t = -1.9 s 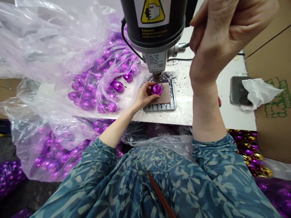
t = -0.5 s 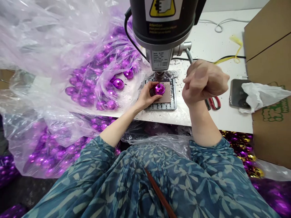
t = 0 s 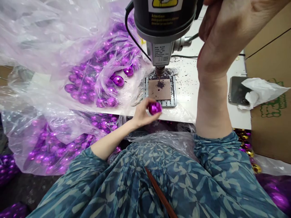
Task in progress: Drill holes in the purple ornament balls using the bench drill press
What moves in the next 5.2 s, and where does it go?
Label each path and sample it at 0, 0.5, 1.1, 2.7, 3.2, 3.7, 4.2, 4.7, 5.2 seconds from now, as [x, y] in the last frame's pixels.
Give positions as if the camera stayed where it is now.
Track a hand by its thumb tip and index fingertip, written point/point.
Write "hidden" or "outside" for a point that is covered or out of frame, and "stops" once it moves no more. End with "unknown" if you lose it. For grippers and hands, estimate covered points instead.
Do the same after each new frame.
drill press feed lever: hidden hidden [196, 35] hidden hidden hidden hidden [181, 29] [176, 27]
purple ornament ball: [118, 81] [115, 80] [148, 84] hidden [233, 162] hidden hidden hidden hidden
left hand: [160, 113]/[156, 104] [129, 85]/[126, 78] [145, 80]/[144, 81] unknown

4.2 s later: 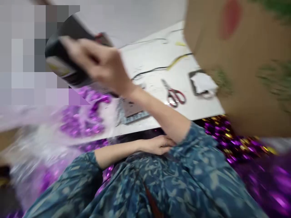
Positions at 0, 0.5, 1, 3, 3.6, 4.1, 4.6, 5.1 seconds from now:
drill press feed lever: hidden [82, 73] [78, 73] [93, 76] [105, 77] [108, 79] [90, 73] [88, 71]
purple ornament ball: [105, 99] [102, 99] [106, 98] [131, 102] [131, 102] [132, 102] [140, 134] hidden
left hand: [175, 158]/[175, 152] [103, 103]/[102, 99] [101, 95]/[98, 94] [130, 107]/[126, 98] [130, 107]/[126, 98] [130, 106]/[127, 99] [140, 136]/[138, 130] [116, 111]/[119, 110]

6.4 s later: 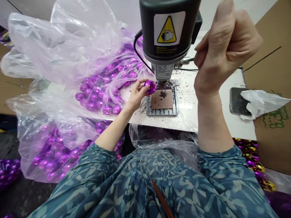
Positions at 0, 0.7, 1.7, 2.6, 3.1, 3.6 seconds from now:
drill press feed lever: [192, 59] [195, 61] [191, 64] [191, 66] hidden hidden
purple ornament ball: [151, 87] [160, 97] [163, 97] [163, 97] [162, 112] hidden
left hand: [150, 84]/[147, 81] [162, 97]/[160, 91] [165, 102]/[161, 92] [166, 102]/[161, 92] [166, 119]/[164, 110] [138, 91]/[140, 90]
right hand: [228, 5]/[196, 45] [227, 12]/[193, 44] [211, 50]/[192, 46] [207, 57]/[190, 74] unknown

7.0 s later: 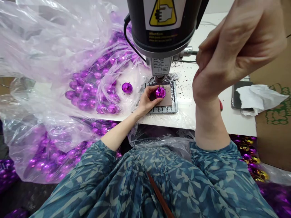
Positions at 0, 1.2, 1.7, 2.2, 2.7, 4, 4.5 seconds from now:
drill press feed lever: hidden [194, 58] [196, 47] [195, 46] [198, 49] [192, 61] [196, 48]
purple ornament ball: [161, 93] [160, 93] [158, 135] hidden hidden hidden hidden
purple ornament ball: [127, 88] [127, 88] [127, 88] [129, 83] [154, 92] [161, 93] [159, 110]
left hand: [163, 100]/[158, 88] [163, 100]/[157, 88] [160, 135]/[161, 126] [135, 87]/[129, 78] [152, 91]/[151, 83] [163, 99]/[159, 88] [165, 115]/[159, 105]

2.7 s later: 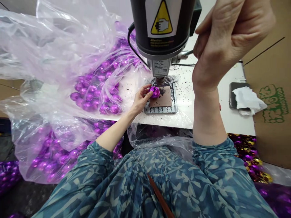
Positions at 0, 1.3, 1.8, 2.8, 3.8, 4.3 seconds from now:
drill press feed lever: [191, 52] [188, 63] [190, 51] [190, 49] [191, 53] [191, 53]
purple ornament ball: [155, 92] [161, 93] [159, 107] hidden hidden hidden
purple ornament ball: hidden hidden hidden [134, 79] [152, 88] [158, 90]
left hand: [153, 92]/[152, 85] [163, 100]/[159, 90] [166, 115]/[160, 105] [133, 77]/[132, 74] [152, 88]/[149, 82] [159, 95]/[156, 85]

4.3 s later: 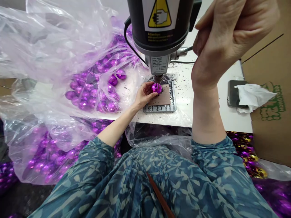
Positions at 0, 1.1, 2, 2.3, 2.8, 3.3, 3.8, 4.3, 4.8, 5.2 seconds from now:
drill press feed lever: [191, 48] [188, 55] [188, 57] [189, 52] [190, 43] [191, 43] [191, 47] [192, 47] [188, 55] [188, 59]
purple ornament ball: [156, 88] [159, 92] [159, 91] [156, 108] hidden hidden hidden hidden hidden hidden
purple ornament ball: [121, 74] [121, 74] [121, 74] [121, 74] [119, 74] [130, 74] [152, 90] [159, 92] stops
left hand: [157, 94]/[154, 83] [161, 98]/[157, 87] [162, 97]/[157, 88] [162, 113]/[156, 104] [125, 81]/[125, 76] [128, 67]/[131, 69] [155, 90]/[153, 85] [161, 99]/[157, 86] stops

